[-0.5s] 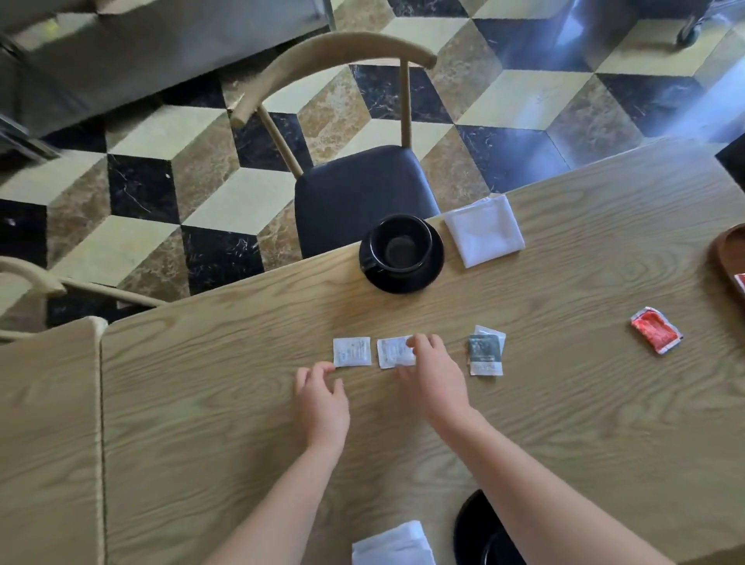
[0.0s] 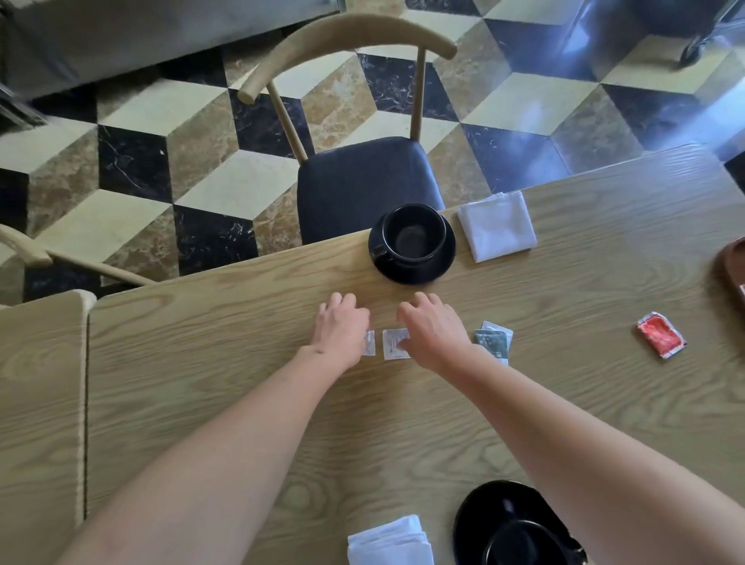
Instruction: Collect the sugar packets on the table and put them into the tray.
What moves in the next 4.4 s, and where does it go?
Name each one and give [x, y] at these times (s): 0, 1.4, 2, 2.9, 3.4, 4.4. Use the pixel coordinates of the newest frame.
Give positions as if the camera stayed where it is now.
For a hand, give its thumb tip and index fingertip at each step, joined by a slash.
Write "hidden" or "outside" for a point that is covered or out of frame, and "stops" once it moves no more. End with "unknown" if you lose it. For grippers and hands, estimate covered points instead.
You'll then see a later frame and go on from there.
white sugar packet: [365, 344] [438, 355] [463, 349] hidden hidden hidden
white sugar packet: [397, 344] [446, 354] [470, 349] hidden hidden hidden
green and white sugar packets: [492, 343] [494, 344] [498, 344] [563, 361] [545, 438] hidden
red sugar packet: [661, 334] [661, 334] [661, 334] [649, 337] [601, 478] hidden
left hand: [360, 331]/[363, 328] [441, 349]/[448, 346] [463, 336]/[477, 338] [558, 357]/[553, 352] [545, 436]/[550, 430] unknown
right hand: [397, 338]/[402, 314] [483, 345]/[514, 350] [489, 349]/[497, 355] [645, 330]/[659, 337] [586, 458]/[590, 466] unknown

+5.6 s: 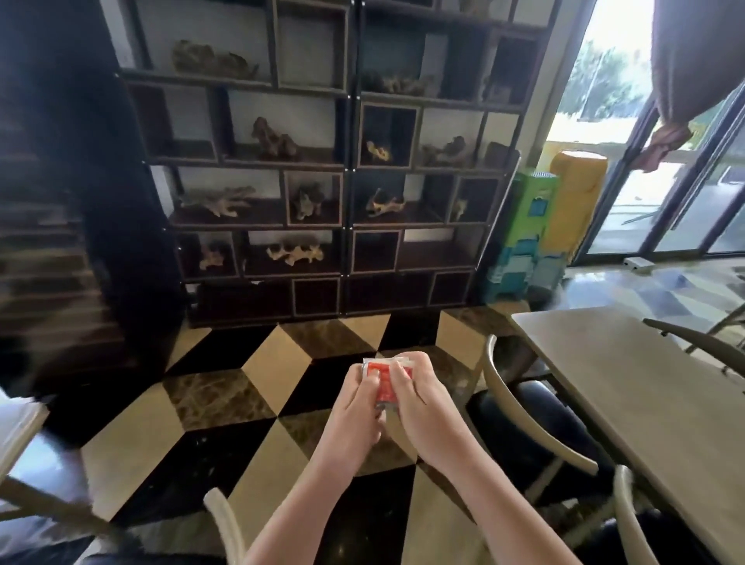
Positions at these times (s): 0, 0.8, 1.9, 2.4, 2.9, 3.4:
red sugar packet: [385, 382] [272, 246] outside outside outside outside
left hand: [376, 371]/[394, 376] [265, 244]/[273, 246] outside outside outside outside
right hand: [394, 361]/[387, 364] [277, 237]/[276, 245] outside outside outside outside

